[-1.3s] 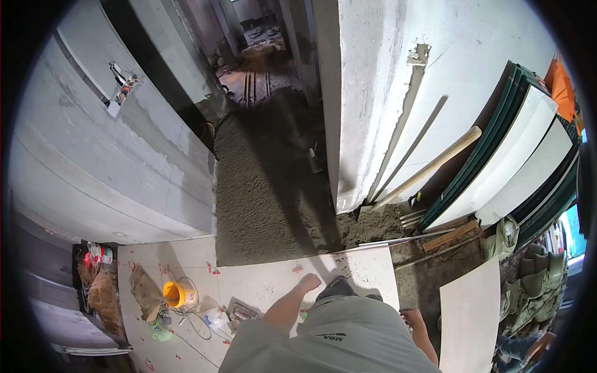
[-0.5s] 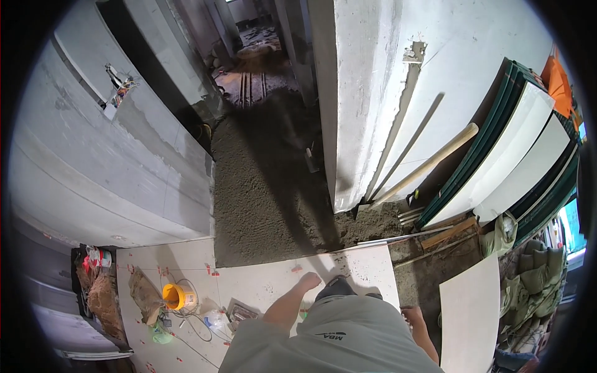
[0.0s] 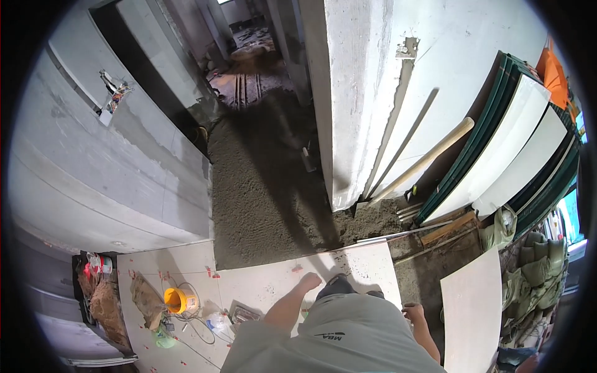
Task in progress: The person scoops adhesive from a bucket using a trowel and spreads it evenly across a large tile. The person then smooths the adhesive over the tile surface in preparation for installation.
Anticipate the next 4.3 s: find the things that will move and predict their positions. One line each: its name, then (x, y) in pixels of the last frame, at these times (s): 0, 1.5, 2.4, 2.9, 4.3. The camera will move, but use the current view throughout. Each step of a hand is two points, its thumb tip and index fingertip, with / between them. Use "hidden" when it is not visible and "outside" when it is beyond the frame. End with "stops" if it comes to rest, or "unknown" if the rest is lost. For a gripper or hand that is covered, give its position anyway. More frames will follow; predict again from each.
left hand: (319, 283)/(315, 283) (363, 285)/(361, 287) (392, 288)/(390, 288) (397, 271)/(394, 271) (436, 336)/(433, 335)
right hand: (402, 311)/(403, 307) (383, 322)/(382, 322) (394, 339)/(395, 339) (383, 344)/(381, 344) outside

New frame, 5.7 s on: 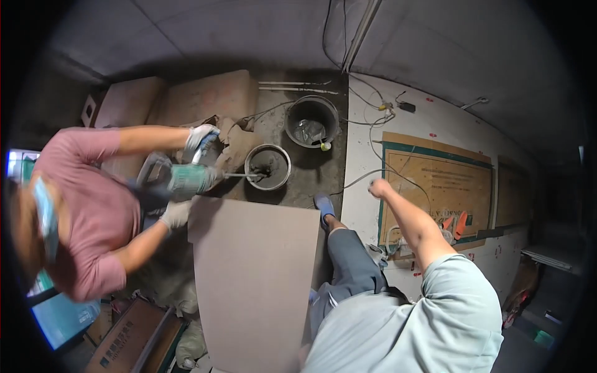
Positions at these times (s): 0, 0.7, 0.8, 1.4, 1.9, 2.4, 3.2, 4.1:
dark gray adhesive bucket: (312, 122) (310, 128) (314, 125) (312, 123) (324, 203) (269, 345) (246, 366) (254, 352)
trowel with green handle: (323, 144) (322, 150) (326, 148) (320, 147) (348, 253) (300, 372) (228, 354) (243, 355)
left hand: (263, 294)/(265, 300) (211, 138)/(210, 146) (212, 149)/(211, 156) (334, 334)/(331, 331) (338, 321)/(341, 321) (280, 356)/(263, 356) (241, 369)/(249, 370) (248, 370)/(253, 365)
right hand: (369, 189)/(372, 187) (332, 119)/(340, 110) (329, 114)/(341, 107) (317, 127)/(323, 130) (346, 179)/(365, 176) (290, 343)/(296, 334) (263, 338)/(256, 326) (245, 349)/(244, 346)

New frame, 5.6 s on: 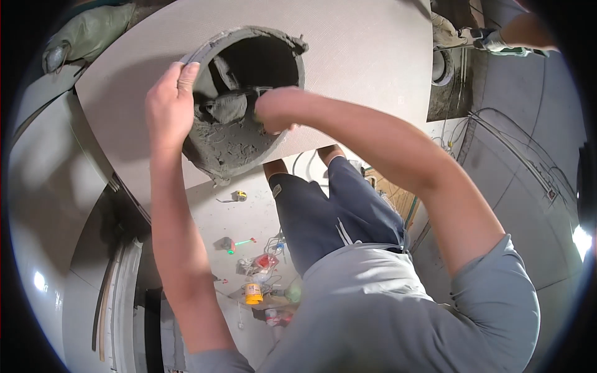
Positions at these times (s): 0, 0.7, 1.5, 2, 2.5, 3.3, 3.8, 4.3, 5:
dark gray adhesive bucket: (243, 103) (230, 105) (234, 103) (231, 105) (231, 107) (234, 105) (236, 86) (238, 86) (235, 91)
trowel with green handle: (244, 98) (238, 88) (282, 71) (268, 77) (250, 104) (241, 108) (362, 90) (375, 92) (373, 90)
left hand: (196, 60)/(188, 71) (175, 75)/(174, 80) (209, 78)/(201, 91) (183, 105)/(186, 112) (179, 113)/(184, 122) (163, 117)/(166, 127) (161, 84)/(168, 98) (165, 85)/(170, 98) (165, 80)/(170, 92)
right hand: (279, 126)/(277, 126) (267, 118)/(271, 125) (290, 99)/(295, 106) (274, 99)/(273, 97) (276, 128)/(278, 125) (269, 139)/(271, 130) (371, 124)/(377, 112) (382, 125)/(386, 121) (380, 129)/(383, 124)

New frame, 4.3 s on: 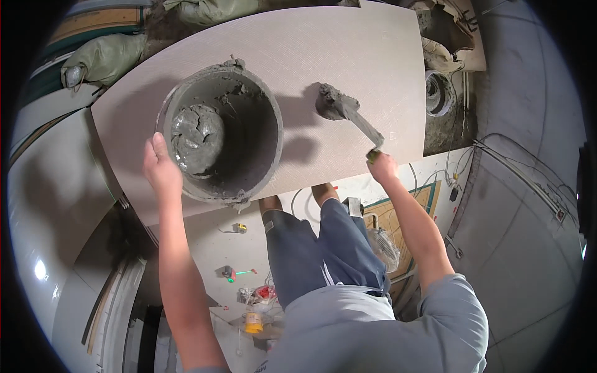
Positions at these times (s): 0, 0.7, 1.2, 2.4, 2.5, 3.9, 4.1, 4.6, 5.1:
dark gray adhesive bucket: (220, 134) (216, 140) (212, 146) (206, 141) (209, 138) (212, 140) (211, 143) (209, 143) (214, 145)
trowel with green handle: (364, 129) (358, 128) (251, 103) (334, 149) (342, 145) (235, 95) (251, 108) (239, 116) (200, 133)
left hand: (157, 134)/(164, 143) (156, 131)/(163, 138) (188, 140)/(187, 155) (139, 140)/(147, 144) (141, 136)/(148, 142) (164, 111)/(166, 127) (182, 114)/(178, 129) (150, 117)/(151, 123) (159, 114)/(157, 123)
right hand: (371, 162)/(376, 158) (366, 167)/(370, 161) (267, 129)/(264, 123) (335, 192)/(344, 182) (335, 184)/(346, 179) (238, 118)/(248, 106) (251, 129)/(261, 125) (226, 133)/(230, 133) (220, 172)/(215, 162)

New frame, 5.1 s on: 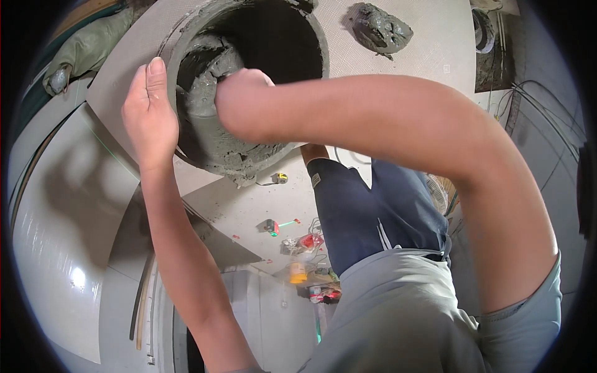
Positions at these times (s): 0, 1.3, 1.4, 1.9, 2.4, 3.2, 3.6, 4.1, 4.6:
dark gray adhesive bucket: (246, 84) (256, 74) (248, 77) (256, 80) (273, 80) (267, 80) (255, 87) (247, 87) (263, 82)
trowel with green handle: (222, 75) (248, 54) (258, 66) (250, 55) (276, 74) (280, 33) (282, 46) (274, 93) (250, 104)
left hand: (154, 61)/(157, 76) (188, 19)/(181, 43) (189, 24)/(182, 48) (204, 21)/(194, 42) (230, 23)/(210, 47) (215, 25)/(199, 53) (193, 52)/(186, 79) (176, 78)/(177, 98) (185, 73)/(183, 100)
right hand: (258, 120)/(248, 109) (293, 101)/(283, 80) (301, 108)/(295, 89) (296, 93)/(288, 72) (304, 118)/(301, 102) (314, 64)/(300, 60) (308, 69)/(292, 64) (296, 122)/(300, 122) (281, 137)/(292, 137)

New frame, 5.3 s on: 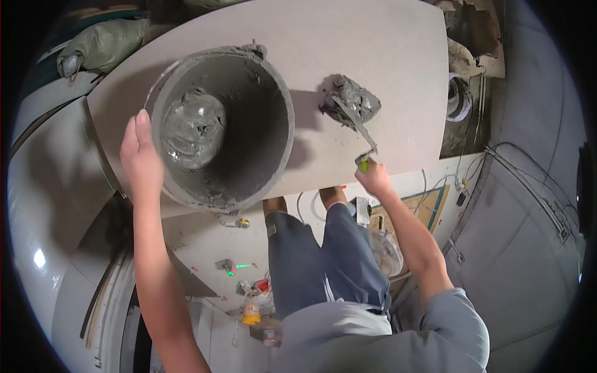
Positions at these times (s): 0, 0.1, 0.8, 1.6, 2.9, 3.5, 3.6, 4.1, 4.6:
dark gray adhesive bucket: (220, 130) (221, 132) (217, 138) (210, 146) (222, 145) (226, 151) (227, 152) (225, 153) (220, 161)
trowel with green handle: (357, 132) (365, 139) (251, 107) (192, 136) (238, 109) (238, 129) (240, 136) (268, 105) (239, 161)
left hand: (142, 109)/(147, 121) (142, 110)/(146, 121) (144, 116)/(147, 132) (142, 113)/(143, 113) (172, 93)/(168, 109) (182, 106)/(177, 118) (189, 107)/(182, 122) (191, 117)/(184, 130) (159, 170)/(165, 181)
right hand: (358, 172)/(364, 166) (358, 173)/(364, 167) (236, 123)/(242, 125) (244, 172)/(237, 165) (270, 151)/(263, 130) (264, 168)/(260, 157) (269, 176)/(266, 167) (276, 135)/(275, 121) (263, 188)/(269, 189)

